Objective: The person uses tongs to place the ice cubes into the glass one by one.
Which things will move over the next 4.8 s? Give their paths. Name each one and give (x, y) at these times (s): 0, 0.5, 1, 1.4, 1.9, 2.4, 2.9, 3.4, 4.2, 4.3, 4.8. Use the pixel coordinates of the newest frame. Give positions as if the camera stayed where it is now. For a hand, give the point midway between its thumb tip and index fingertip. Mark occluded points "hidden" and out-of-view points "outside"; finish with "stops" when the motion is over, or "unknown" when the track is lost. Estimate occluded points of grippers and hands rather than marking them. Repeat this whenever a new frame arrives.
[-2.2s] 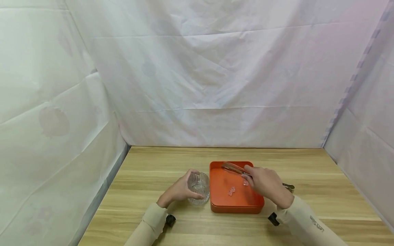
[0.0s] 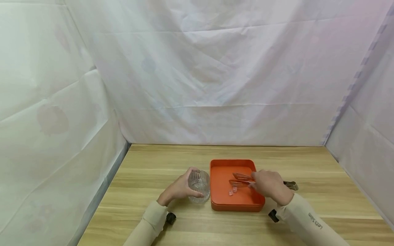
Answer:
metal tongs: (251, 181) (250, 181) (250, 181) (250, 181) (250, 182) (250, 176) (248, 172) (242, 168) (225, 169) (223, 170) (231, 170)
clear ice cube: (235, 182) (235, 179) (235, 179) (234, 179) (234, 179) (231, 171) (228, 165) (220, 160) (201, 163) hidden hidden
right hand: (253, 187) (251, 188) (252, 189) (252, 190) (252, 189) (252, 184) (250, 180) (245, 176) (225, 177) (223, 177) (229, 176)

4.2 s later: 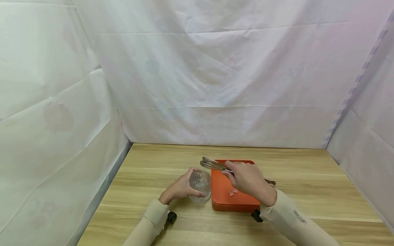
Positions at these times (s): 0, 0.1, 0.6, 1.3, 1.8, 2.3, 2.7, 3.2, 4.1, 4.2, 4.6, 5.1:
metal tongs: (226, 169) (224, 169) (232, 170) (251, 176) (254, 183) (253, 188) (253, 189) (253, 187) (250, 178) (250, 177) (247, 171) (244, 169)
clear ice cube: (235, 191) (235, 191) (235, 191) (235, 191) (235, 191) (235, 191) (235, 188) (235, 186) (231, 174) (231, 173) (225, 164) (222, 161)
right hand: (226, 176) (225, 177) (230, 176) (251, 183) (253, 189) (255, 196) (255, 195) (255, 194) (252, 186) (252, 185) (250, 179) (248, 177)

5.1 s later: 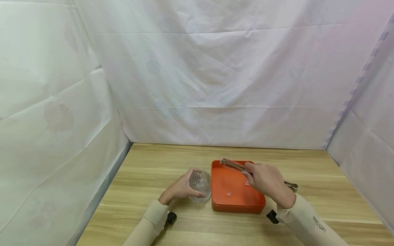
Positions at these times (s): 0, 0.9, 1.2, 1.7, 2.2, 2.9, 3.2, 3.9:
metal tongs: (244, 169) (232, 169) (228, 170) (227, 172) (231, 174) (239, 176) (245, 181) (248, 191)
clear ice cube: (222, 162) (209, 162) (204, 165) hidden hidden hidden hidden hidden
right hand: (248, 178) (234, 176) (229, 179) (227, 181) (231, 181) (238, 181) (246, 189) (246, 194)

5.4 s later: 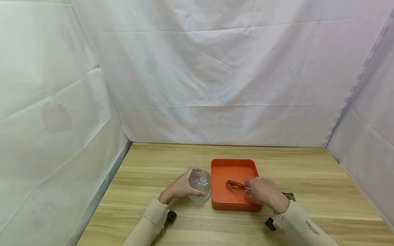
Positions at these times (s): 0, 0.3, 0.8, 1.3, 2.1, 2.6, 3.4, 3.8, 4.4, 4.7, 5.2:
metal tongs: (246, 187) (246, 187) (246, 178) (241, 171) (228, 172) (226, 174) (238, 175) (250, 175) (258, 178) (259, 180) (258, 183)
clear ice cube: (228, 186) (228, 185) (226, 172) (219, 161) (204, 163) hidden hidden hidden hidden hidden hidden
right hand: (248, 195) (248, 194) (249, 185) (244, 179) (228, 180) (224, 181) (237, 178) (249, 179) (258, 184) (259, 186) (260, 188)

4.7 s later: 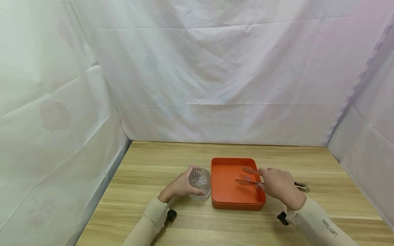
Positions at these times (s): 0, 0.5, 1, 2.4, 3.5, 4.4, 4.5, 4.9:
metal tongs: (259, 179) (258, 182) (258, 184) (254, 177) (244, 171) (229, 173) stops
clear ice cube: (248, 180) (248, 180) (247, 181) (234, 171) (220, 163) (205, 166) (203, 167) hidden
right hand: (260, 185) (260, 187) (261, 192) (256, 185) (246, 179) (229, 181) stops

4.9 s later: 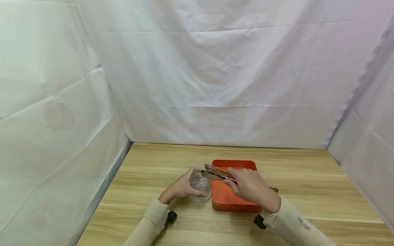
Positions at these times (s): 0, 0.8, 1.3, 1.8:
metal tongs: (227, 176) (255, 168) (274, 167) (279, 170)
right hand: (227, 184) (253, 171) (274, 171) (281, 175)

